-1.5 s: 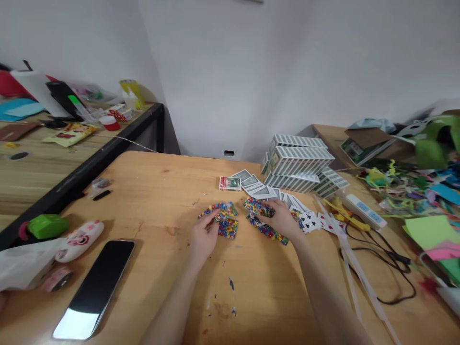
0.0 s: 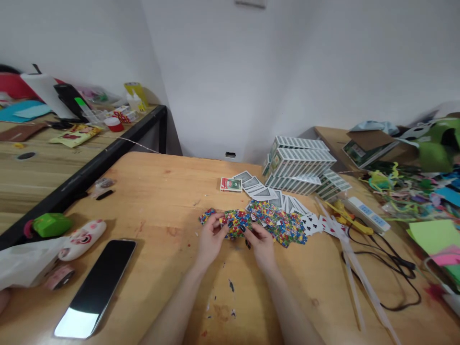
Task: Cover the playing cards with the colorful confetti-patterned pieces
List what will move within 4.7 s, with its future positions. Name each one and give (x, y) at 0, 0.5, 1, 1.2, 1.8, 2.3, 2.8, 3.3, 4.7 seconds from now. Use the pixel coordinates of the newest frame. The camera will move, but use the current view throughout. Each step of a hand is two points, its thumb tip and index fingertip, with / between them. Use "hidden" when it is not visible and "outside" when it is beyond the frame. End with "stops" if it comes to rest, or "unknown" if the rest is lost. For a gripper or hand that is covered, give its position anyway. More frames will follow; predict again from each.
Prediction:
playing card with confetti-patterned back: (231, 222) (227, 227) (228, 233) (227, 230) (234, 231) stops
six of spades card with confetti-patterned back: (239, 222) (230, 225) (236, 230) (238, 227) (235, 227) stops
left hand: (229, 226)/(226, 217) (226, 221)/(226, 218) (230, 228)/(226, 211) (226, 225)/(226, 222) (229, 225)/(230, 225) (230, 226)/(227, 228) (229, 225)/(229, 219) stops
right hand: (245, 229)/(245, 233) (244, 237)/(235, 227) (241, 230)/(239, 228) (245, 227)/(242, 223) (244, 227)/(246, 231) (242, 228)/(240, 225) stops

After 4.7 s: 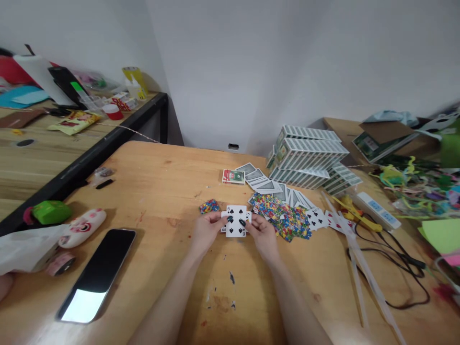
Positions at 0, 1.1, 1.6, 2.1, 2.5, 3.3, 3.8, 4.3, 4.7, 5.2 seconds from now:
playing card with confetti-patterned back: (235, 222) (235, 223) (238, 222) (239, 224) (241, 224) (242, 225) (242, 227) (242, 227) (242, 227) (246, 223)
left hand: (231, 218)/(231, 215) (231, 220)/(230, 215) (227, 222)/(231, 218) (236, 222)/(237, 216) (236, 222)/(235, 220) (231, 219)/(233, 227) (233, 219)/(230, 234) (229, 218)/(228, 229) (231, 217)/(228, 231) (238, 222)/(230, 239)
right hand: (244, 223)/(243, 217) (243, 225)/(244, 218) (245, 223)/(247, 222) (244, 224)/(248, 224) (246, 226)/(251, 228) (245, 228)/(248, 229) (245, 228)/(249, 230) (243, 228)/(248, 231) (244, 228)/(248, 230) (248, 225)/(252, 226)

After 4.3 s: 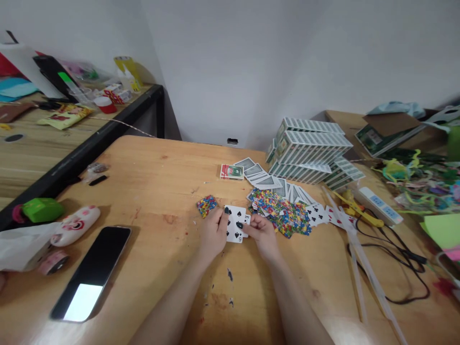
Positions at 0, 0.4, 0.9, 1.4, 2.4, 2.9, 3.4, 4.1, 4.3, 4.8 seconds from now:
playing card with confetti-patterned back: (239, 224) (240, 224) (244, 220) (249, 216) (243, 218) (242, 217) (249, 214) stops
six of spades card with confetti-patterned back: (235, 223) (236, 224) (239, 220) (245, 215) (239, 216) (236, 214) (246, 217) stops
left hand: (226, 214)/(225, 226) (229, 213)/(225, 228) (236, 219)/(227, 236) (237, 224)/(228, 237) (230, 217)/(231, 220) (225, 215)/(229, 214) (241, 228)/(244, 232) (235, 228)/(238, 230) (240, 233)/(241, 238) (236, 229)/(237, 234)
right hand: (241, 225)/(246, 228) (242, 225)/(246, 227) (246, 222)/(250, 222) (252, 218)/(256, 220) (245, 220)/(244, 218) (245, 221)/(239, 215) (251, 220)/(248, 213) (249, 220)/(244, 219) (250, 222)/(250, 213) (252, 219)/(249, 210)

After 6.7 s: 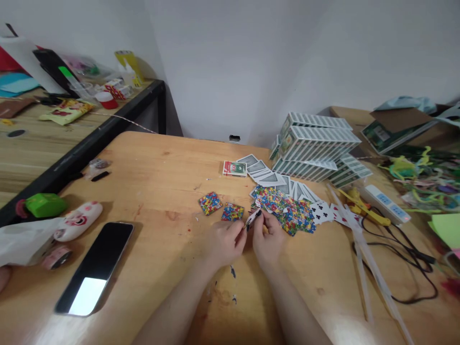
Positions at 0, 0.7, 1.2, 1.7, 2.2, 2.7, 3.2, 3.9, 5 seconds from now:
left hand: (244, 230)/(242, 237) (244, 231)/(247, 231) (238, 224)/(241, 223) (246, 231)/(252, 224) (245, 229)/(250, 224) (242, 227)/(246, 221) (244, 227)/(247, 225) (243, 225)/(244, 227) (242, 225)/(242, 226)

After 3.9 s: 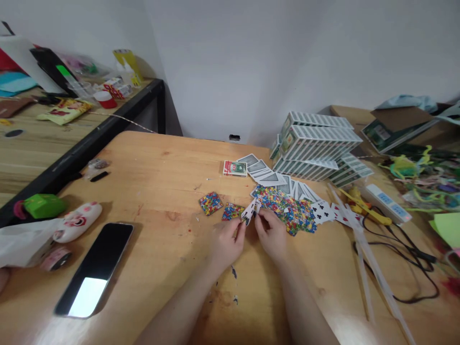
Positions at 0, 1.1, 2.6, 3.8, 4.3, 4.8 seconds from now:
playing card with confetti-patterned back: (251, 211) (251, 211) (239, 221) (250, 221) stops
six of spades card with confetti-patterned back: (248, 213) (248, 213) (239, 217) (248, 220) stops
left hand: (244, 225)/(244, 227) (243, 225)/(243, 226) (236, 222)/(237, 215) (245, 226)/(252, 221) (245, 228)/(254, 221) (240, 228)/(250, 219)
right hand: (258, 217)/(253, 214) (257, 218)/(253, 217) (245, 223)/(244, 233) (260, 229)/(250, 220) (262, 229)/(250, 219) (259, 226)/(249, 219)

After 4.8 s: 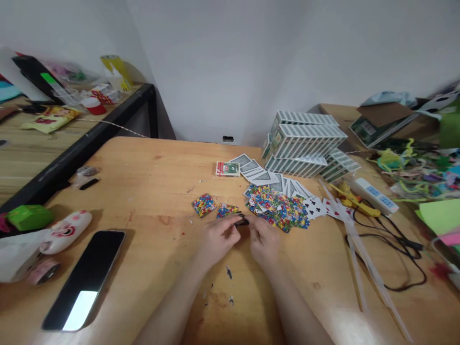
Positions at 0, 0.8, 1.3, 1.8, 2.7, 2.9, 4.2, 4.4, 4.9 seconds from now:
playing card with confetti-patterned back: (241, 222) (235, 233) (232, 236) (229, 236) (241, 223) (241, 225) (231, 235) (228, 236) (229, 231)
six of spades card with confetti-patterned back: (241, 221) (236, 237) (232, 237) (231, 236) (239, 223) (240, 225) (233, 237) (230, 237) (230, 232)
left hand: (234, 229)/(243, 219) (236, 220)/(234, 226) (231, 217)/(230, 221) (230, 216)/(229, 218) (236, 224)/(239, 220) (235, 227)/(240, 219) (232, 220)/(232, 220) (231, 220)/(229, 221) (226, 215)/(226, 214)
right hand: (253, 226)/(243, 219) (240, 225)/(237, 229) (242, 230)/(235, 224) (241, 236)/(230, 225) (251, 222)/(243, 218) (252, 222)/(245, 218) (238, 227)/(229, 227) (238, 232)/(225, 232) (242, 230)/(229, 222)

